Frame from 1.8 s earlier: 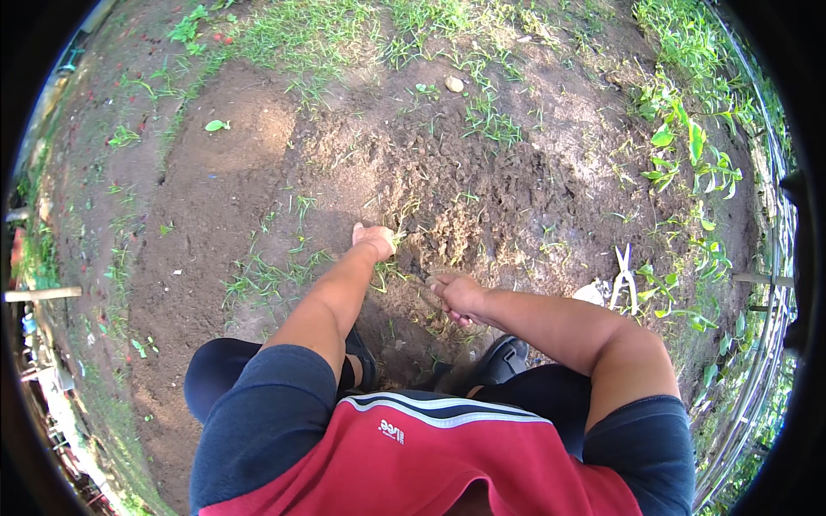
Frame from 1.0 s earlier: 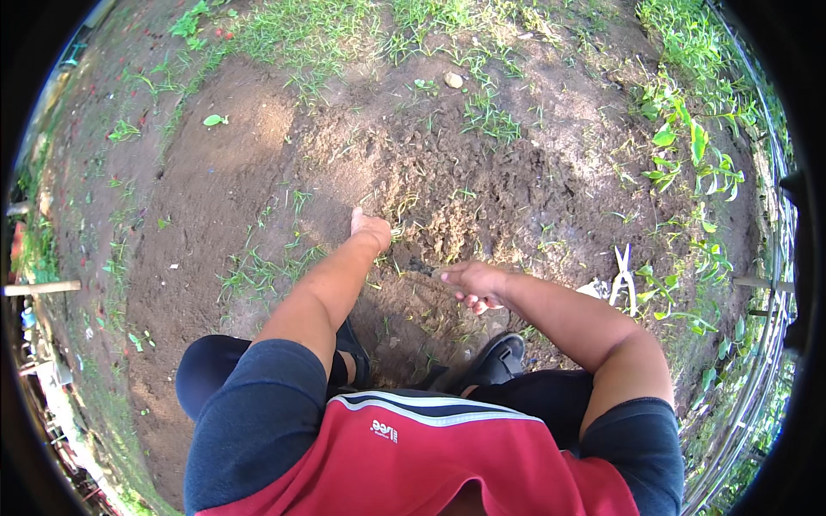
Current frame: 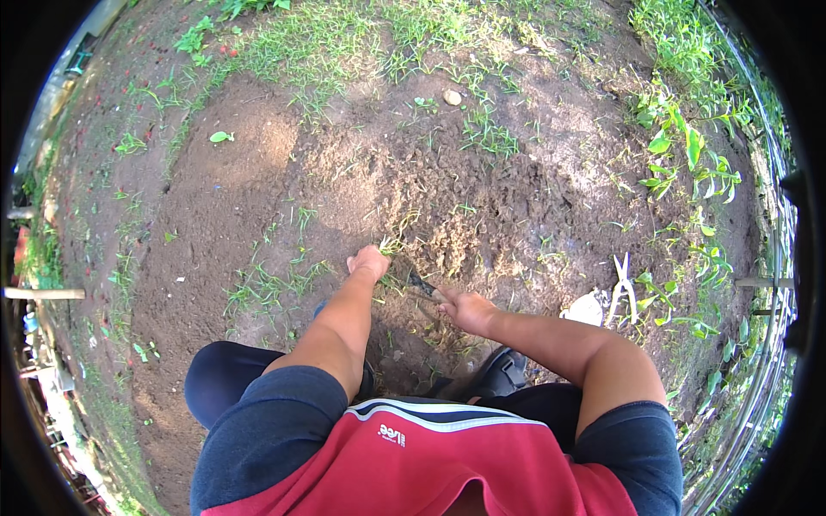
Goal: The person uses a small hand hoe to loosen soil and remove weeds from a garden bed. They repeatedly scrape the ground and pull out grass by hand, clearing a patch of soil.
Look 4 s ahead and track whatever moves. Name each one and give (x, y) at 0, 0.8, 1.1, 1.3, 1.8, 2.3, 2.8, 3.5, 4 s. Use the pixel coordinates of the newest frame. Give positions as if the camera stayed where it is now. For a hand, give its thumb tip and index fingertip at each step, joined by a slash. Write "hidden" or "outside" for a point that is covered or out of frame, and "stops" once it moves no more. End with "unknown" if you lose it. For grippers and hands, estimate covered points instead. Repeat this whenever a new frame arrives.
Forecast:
small wooden-handled hand hoe: (422, 284) (448, 203) (457, 190) (459, 193) (455, 175) (473, 200) (467, 203) (574, 277) (551, 271)
bunch of grassy weeds: (390, 246) (393, 199) (401, 212) stops
left hand: (388, 258)/(376, 255) (395, 187)/(382, 178) (408, 192)/(387, 168) (437, 180)/(393, 144) (427, 148)/(396, 117) (417, 139)/(431, 137) (420, 165)/(429, 160) (486, 197)/(488, 191) (522, 241)/(530, 239)
right hand: (442, 306)/(440, 286) (474, 235)/(469, 206) (478, 221)/(478, 197) (472, 220)/(473, 203) (467, 212)/(465, 199) (487, 229)/(492, 212) (490, 234)/(488, 217) (580, 294)/(581, 297) (552, 283)/(552, 288)

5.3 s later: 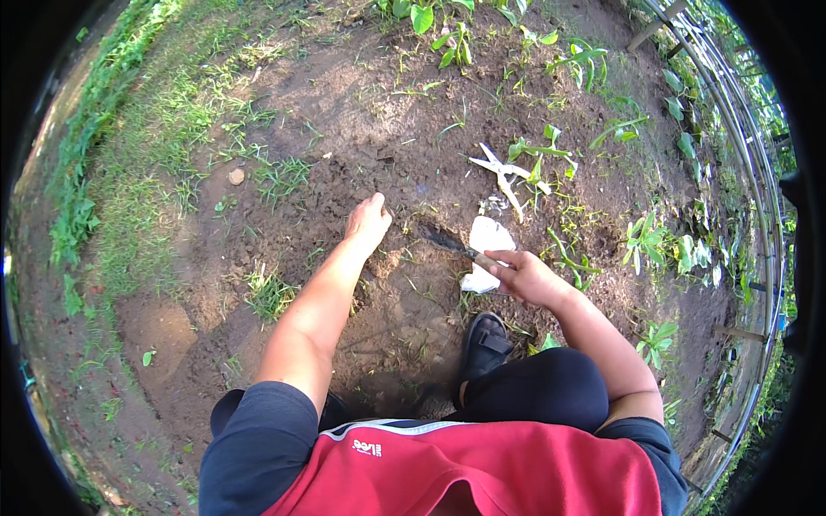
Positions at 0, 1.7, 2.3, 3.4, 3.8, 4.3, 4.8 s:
small wooden-handled hand hoe: (462, 249) (470, 254) (504, 257) (484, 218) (447, 188) (433, 175) (418, 161)
left hand: (383, 213)/(382, 207) (429, 219)/(426, 215) (444, 230)/(446, 218) (393, 195)/(393, 186) (383, 177)/(381, 173) (351, 183)/(348, 186) (262, 204)/(260, 209)
right hand: (491, 269)/(486, 256) (495, 281)/(494, 268) (528, 285)/(527, 269) (513, 251)/(506, 230) (476, 199)/(469, 196) (398, 174)/(398, 175) (435, 144)/(431, 138)

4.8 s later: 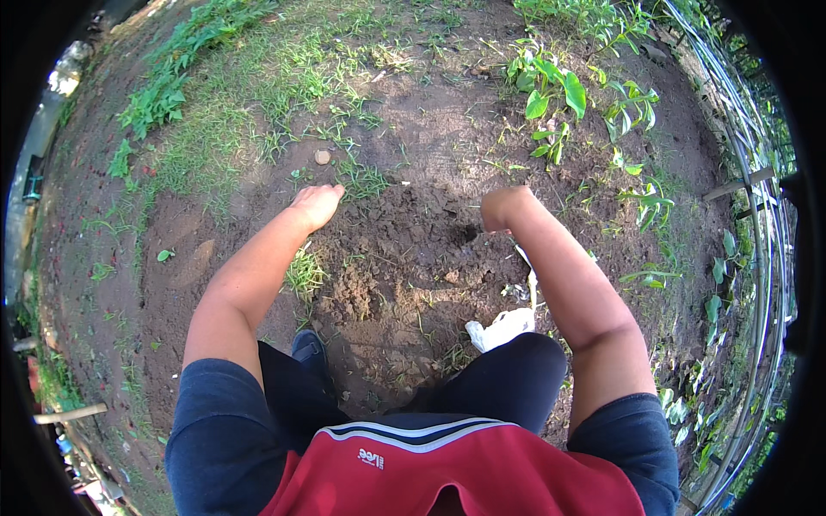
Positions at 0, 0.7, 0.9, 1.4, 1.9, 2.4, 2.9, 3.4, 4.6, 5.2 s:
small wooden-handled hand hoe: (475, 231) (391, 258) (404, 236) (393, 233) (383, 229) (391, 236) (426, 238) (390, 235) (385, 239) (376, 232)
left hand: (337, 197)/(332, 199) (355, 221)/(359, 219) (365, 221)/(377, 214) (393, 198)/(399, 187) (392, 194)/(393, 193) (384, 192)/(389, 190) (384, 202)/(388, 202) (365, 223)/(364, 217) (369, 201)/(371, 197) (372, 202)/(370, 200)
right hand: (495, 225)/(494, 217) (421, 281)/(419, 265) (419, 258)/(428, 256) (400, 251)/(399, 256) (377, 248)/(376, 252) (387, 260)/(391, 258) (422, 265)/(430, 262) (396, 257)/(404, 254) (389, 259)/(400, 253) (377, 243)/(388, 242)

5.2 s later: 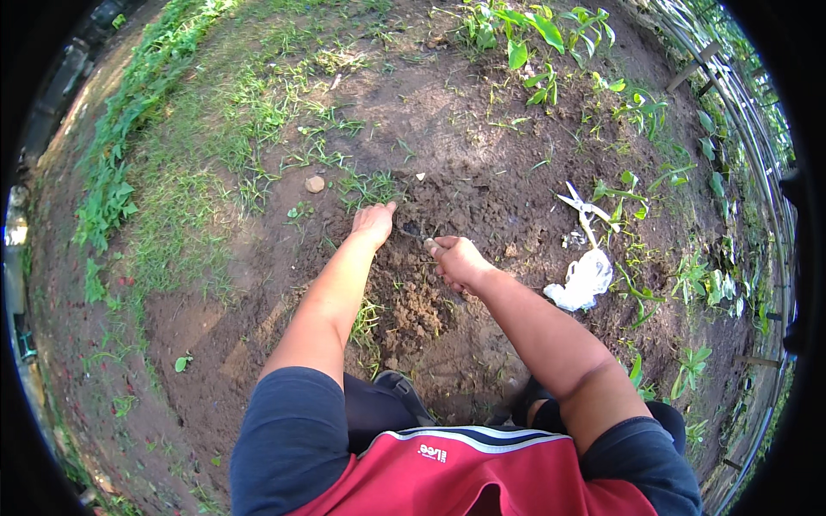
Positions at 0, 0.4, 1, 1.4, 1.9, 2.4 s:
left hand: (390, 210)/(384, 210) (391, 209)/(389, 206) (387, 235)/(387, 223) (368, 220)/(371, 211) (380, 208)/(379, 200) (376, 211)/(379, 206)
right hand: (427, 248)/(432, 244) (434, 268)/(437, 253) (456, 270)/(453, 248) (448, 255)/(447, 247) (428, 252)/(427, 251) (423, 277)/(425, 262)

